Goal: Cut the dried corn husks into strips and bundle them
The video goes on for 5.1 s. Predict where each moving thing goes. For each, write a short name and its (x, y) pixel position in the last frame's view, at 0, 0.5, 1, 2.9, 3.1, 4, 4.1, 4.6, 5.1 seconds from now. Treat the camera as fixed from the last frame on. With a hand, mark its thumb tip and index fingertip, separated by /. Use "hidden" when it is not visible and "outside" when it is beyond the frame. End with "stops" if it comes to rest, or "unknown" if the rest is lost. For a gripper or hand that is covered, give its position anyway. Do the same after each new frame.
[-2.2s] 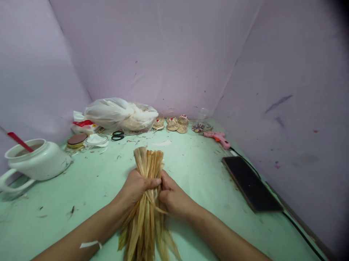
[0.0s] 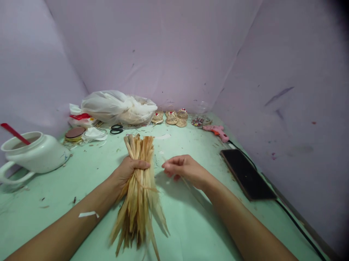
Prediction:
large bundle of dried corn husks: (137, 188) (131, 179) (133, 184) (138, 194) (138, 192) stops
small bunch of corn husk strips: (161, 180) (158, 177) hidden (228, 192) (179, 172) (170, 185) (170, 186) (171, 185) (169, 182)
left hand: (151, 167)/(151, 160) (142, 158)/(142, 149) (146, 161)/(146, 152) (150, 169)/(150, 161) (151, 169)/(151, 161) (153, 170)/(161, 159) (154, 171)/(163, 161) (154, 169)/(155, 167) (158, 174)/(164, 161)
right hand: (163, 167)/(163, 169) (168, 181)/(171, 187) unknown

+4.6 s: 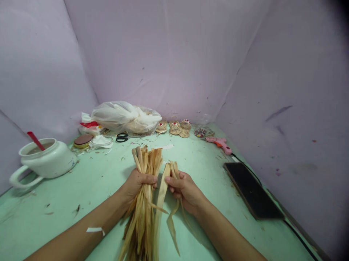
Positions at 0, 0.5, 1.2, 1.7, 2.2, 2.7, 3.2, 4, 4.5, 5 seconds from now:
large bundle of dried corn husks: (143, 202) (145, 202) (148, 201) (148, 202) (148, 204) (143, 203) (108, 186) (142, 201) (146, 203) (146, 204)
small bunch of corn husk strips: (175, 197) (174, 194) (176, 195) (175, 196) (175, 198) (179, 189) (214, 163) (182, 201) (180, 203) (180, 204)
left hand: (159, 179)/(159, 178) (164, 185)/(169, 172) (164, 186)/(168, 169) (162, 186)/(165, 169) (160, 187)/(164, 170) (158, 183)/(159, 177) (118, 160)/(122, 154) (157, 178)/(161, 174) (158, 183)/(164, 175) (162, 184)/(167, 173)
right hand: (164, 178)/(168, 179) (162, 176)/(165, 179) (159, 185)/(164, 179) (160, 187)/(164, 178) (164, 189)/(164, 181) (176, 177)/(177, 172) (219, 154)/(225, 152) (173, 179)/(172, 176) (168, 178)/(173, 172) (166, 177)/(171, 180)

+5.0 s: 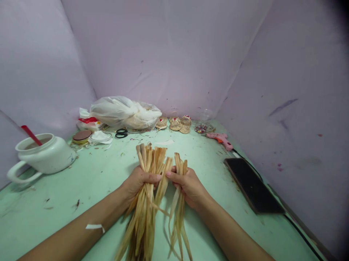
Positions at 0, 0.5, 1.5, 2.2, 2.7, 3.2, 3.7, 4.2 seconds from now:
large bundle of dried corn husks: (146, 199) (145, 198) (145, 198) (144, 198) (146, 201) (146, 204) (121, 179) hidden
small bunch of corn husk strips: (179, 199) (181, 198) (179, 200) (181, 196) (179, 199) (175, 202) (199, 179) (194, 179)
left hand: (162, 179)/(167, 169) (160, 177)/(161, 170) (156, 174)/(157, 170) (158, 178)/(159, 171) (163, 181)/(165, 169) (159, 186)/(164, 172) (134, 156)/(135, 155) unknown
right hand: (165, 172)/(171, 175) (167, 170)/(171, 168) (167, 167)/(168, 173) (168, 170)/(172, 169) (161, 179)/(168, 177) (162, 184)/(164, 179) (194, 157)/(194, 154) (197, 161)/(197, 161)

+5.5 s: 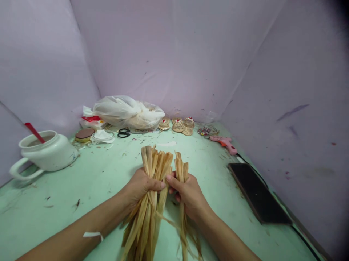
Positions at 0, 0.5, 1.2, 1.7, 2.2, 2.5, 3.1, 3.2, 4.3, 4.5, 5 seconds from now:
large bundle of dried corn husks: (148, 203) (146, 202) (148, 204) (145, 205) (121, 177) (139, 200) (150, 205) (150, 206) (147, 203) (150, 204) (147, 202)
small bunch of corn husk strips: (183, 201) (183, 202) (182, 203) (178, 204) (229, 176) (189, 197) (185, 203) (185, 204) (184, 201) (179, 204) (184, 200)
left hand: (167, 187)/(172, 175) (160, 182)/(160, 180) (166, 187)/(169, 174) (161, 188)/(165, 178) (136, 157)/(136, 157) (154, 174)/(154, 173) (168, 185)/(170, 176) (169, 185)/(170, 176) (164, 180)/(165, 169) (166, 184)/(169, 170) (163, 179)/(165, 167)
right hand: (166, 176)/(170, 180) (164, 181)/(168, 180) (164, 183)/(168, 184) (169, 185)/(170, 183) (227, 151)/(231, 149) (183, 172)/(181, 170) (169, 173)/(175, 178) (169, 174)/(175, 180) (176, 168)/(176, 170) (166, 178)/(165, 178) (171, 176)/(174, 172)

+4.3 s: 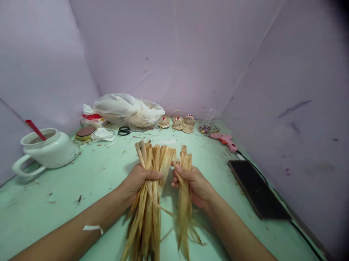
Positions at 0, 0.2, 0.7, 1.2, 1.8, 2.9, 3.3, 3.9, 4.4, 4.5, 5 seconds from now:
large bundle of dried corn husks: (148, 199) (150, 200) (147, 198) (147, 200) (147, 201) (146, 200) (146, 198) (146, 196) (146, 195) (146, 195) (144, 192)
small bunch of corn husk strips: (184, 197) (179, 200) (184, 196) (179, 200) (177, 200) (182, 201) (182, 198) (182, 199) (184, 196) (183, 195) (213, 170)
left hand: (164, 177)/(165, 166) (167, 180)/(169, 167) (163, 176)/(166, 164) (164, 180)/(166, 170) (163, 182)/(167, 168) (162, 181)/(167, 169) (163, 179)/(172, 167) (162, 175)/(165, 168) (164, 173)/(165, 164) (164, 173)/(164, 163) (158, 168)/(155, 159)
right hand: (176, 165)/(176, 167) (166, 175)/(165, 174) (171, 173)/(174, 169) (164, 178)/(168, 180) (167, 180)/(164, 170) (170, 169)/(173, 170) (172, 168)/(174, 171) (168, 174)/(172, 177) (167, 172)/(176, 179) (166, 174)/(175, 181) (216, 149)/(216, 148)

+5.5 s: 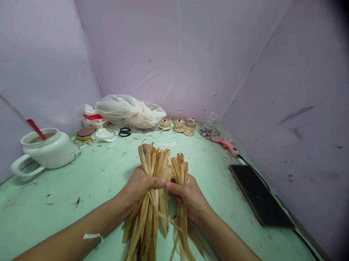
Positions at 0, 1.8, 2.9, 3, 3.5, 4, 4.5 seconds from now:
large bundle of dried corn husks: (148, 201) (147, 199) (152, 202) (150, 202) (142, 203) (150, 221) (133, 209)
small bunch of corn husk strips: (182, 203) (190, 199) (184, 199) (186, 199) (205, 189) (184, 206) (191, 202)
left hand: (168, 184)/(170, 172) (164, 177)/(162, 174) (171, 183)/(173, 175) unknown
right hand: (163, 185)/(169, 182) (183, 177)/(181, 164) (172, 171)/(175, 175) (174, 169)/(177, 173) (200, 157)/(199, 160) (168, 178)/(176, 179) (182, 172)/(186, 170)

